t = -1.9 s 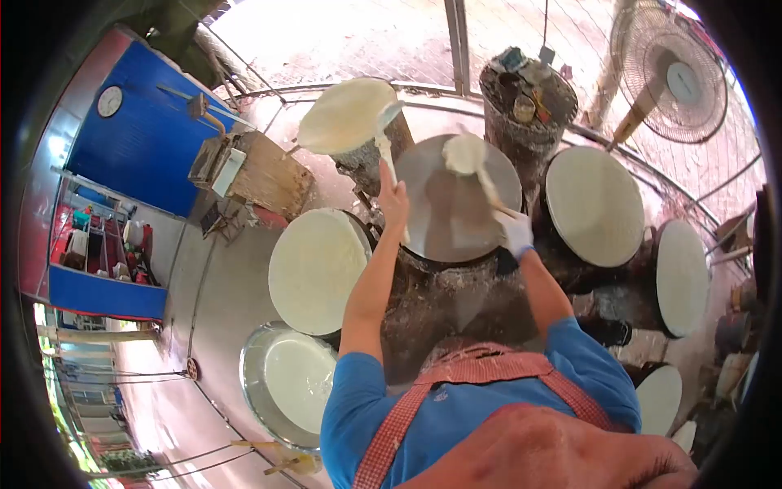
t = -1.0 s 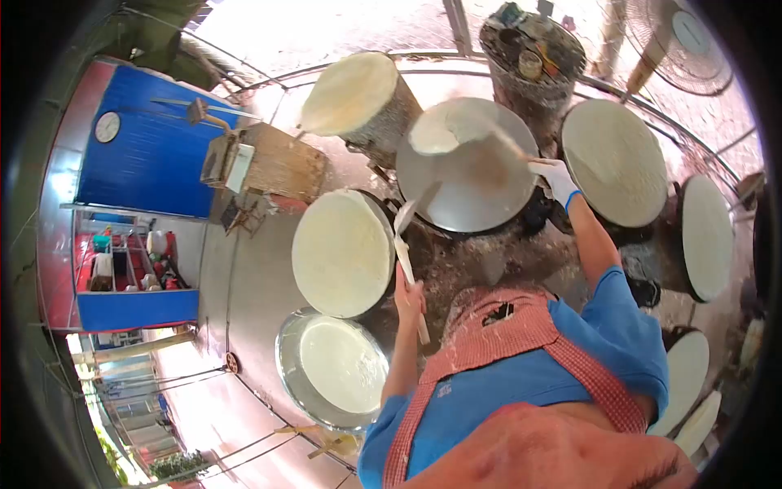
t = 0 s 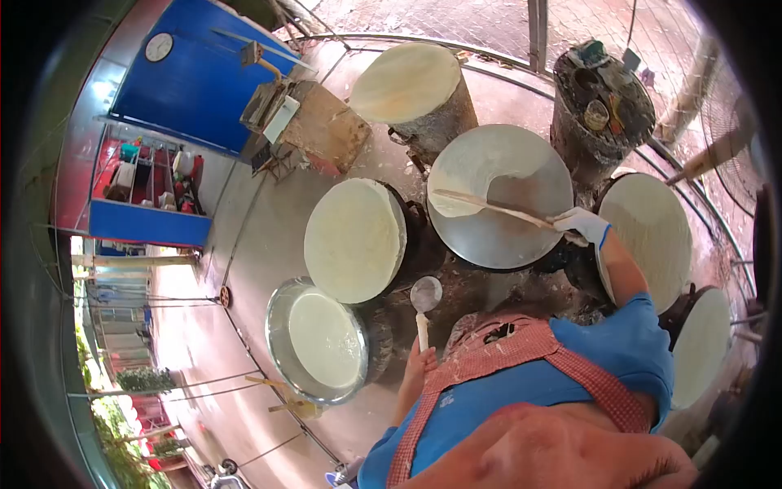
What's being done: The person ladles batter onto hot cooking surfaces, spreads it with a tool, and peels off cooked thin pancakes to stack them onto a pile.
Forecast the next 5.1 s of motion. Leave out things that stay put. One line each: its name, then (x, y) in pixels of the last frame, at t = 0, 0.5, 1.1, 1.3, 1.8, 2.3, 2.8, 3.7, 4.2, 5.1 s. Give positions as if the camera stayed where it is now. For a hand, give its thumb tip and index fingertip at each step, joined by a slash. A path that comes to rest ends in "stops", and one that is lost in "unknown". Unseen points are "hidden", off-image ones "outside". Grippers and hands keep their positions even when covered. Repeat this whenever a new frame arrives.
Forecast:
metal ladle with pale handle: (423, 325) (420, 341) (414, 353) (405, 360) (387, 374) (378, 382) (400, 380) (422, 366) (402, 363) (469, 251)
long wooden spreader: (499, 209) (509, 194) (474, 215) (552, 253) (501, 289) (534, 266) (515, 257) (535, 229) (519, 247) (514, 252)
left hand: (435, 349)/(424, 330) (433, 361)/(421, 346) (419, 373)/(417, 367) (408, 377)/(407, 376) (385, 391)/(385, 387) (377, 403)/(376, 410) (398, 393)/(391, 403) (419, 378)/(416, 389) (399, 376)/(393, 385) (478, 267)/(470, 262)
right hand: (551, 215)/(548, 219) (546, 198)/(548, 203) (541, 207)/(537, 201) (616, 273)/(614, 272) (512, 331)/(520, 325) (535, 317)/(541, 310) (526, 307)/(531, 301) (549, 240)/(546, 237) (533, 288)/(537, 279) (537, 307)/(542, 302)

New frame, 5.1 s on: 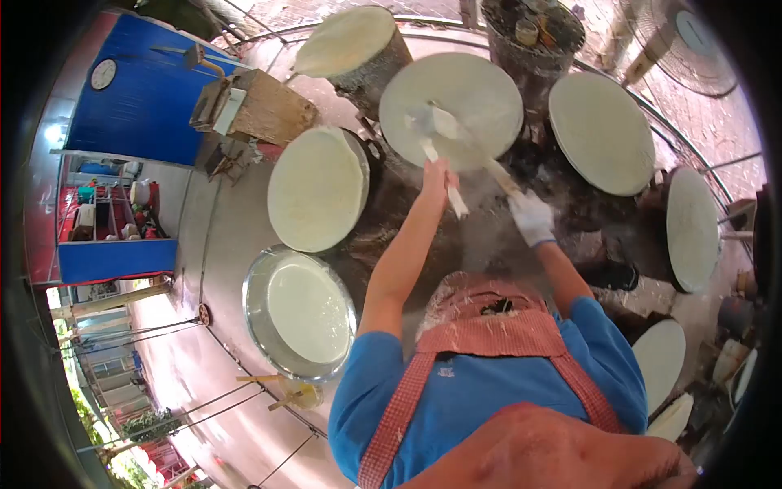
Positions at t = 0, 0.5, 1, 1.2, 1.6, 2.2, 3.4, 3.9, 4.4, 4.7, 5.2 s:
metal ladle with pale handle: (431, 152) (403, 227) (413, 297) (411, 326) (394, 354) (374, 320) (337, 295) (337, 342) (230, 383) (164, 425) (250, 364)
long wooden spreader: (477, 150) (433, 176) (417, 173) (403, 201) (343, 256) hidden (321, 40) (317, 316) (261, 323) (165, 325) (272, 321)
thin round pancake: (316, 188) (316, 188) (316, 188) (316, 188) (316, 188) (261, 138) (341, 43) stops
left hand: (445, 165)/(436, 163) (402, 238)/(409, 231) (416, 307)/(418, 301) (415, 329)/(417, 326) (400, 361)/(405, 376) (382, 329)/(386, 335) (348, 306)/(348, 298) (342, 340)/(344, 342) (235, 385)/(238, 383) (177, 425)/(173, 418) (264, 374)/(263, 369)
right hand: (516, 199)/(519, 195) (501, 227)/(504, 210) (481, 201)/(485, 185) (455, 211)/(456, 191) (357, 203)/(348, 200) (240, 101)/(242, 97) (354, 59)/(365, 51) (321, 290)/(321, 278) (297, 321)/(293, 306) (215, 324)/(211, 308) (322, 319)/(327, 307)

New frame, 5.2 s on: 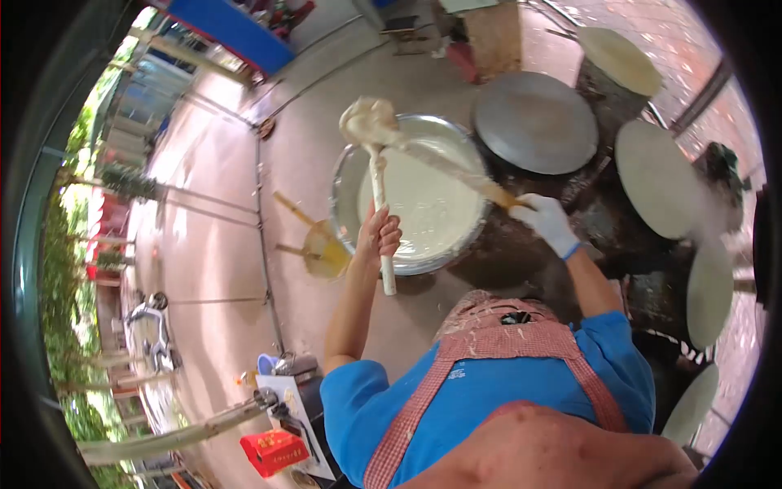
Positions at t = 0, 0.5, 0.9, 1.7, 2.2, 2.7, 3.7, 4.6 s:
metal ladle with pale handle: (378, 183) (511, 148) (527, 102) (469, 154) (457, 151) (445, 197) (457, 229) (436, 268)
long wooden spreader: (450, 169) (620, 182) (587, 127) (562, 116) (544, 117) (561, 103) (543, 133) (565, 160)
left hand: (381, 208)/(386, 201) (509, 153)/(509, 161) (526, 117)/(525, 98) (469, 179)/(462, 154) (465, 176)/(451, 156) (453, 216)/(452, 204) (459, 243)/(460, 236) (438, 285)/(442, 276)
right hand: (514, 213)/(516, 209) (638, 237)/(641, 239) (608, 176)/(609, 169) (569, 154)/(566, 152) (575, 150)/(571, 149) (586, 126)/(581, 129) (592, 139)/(594, 145) (621, 169)/(615, 168)

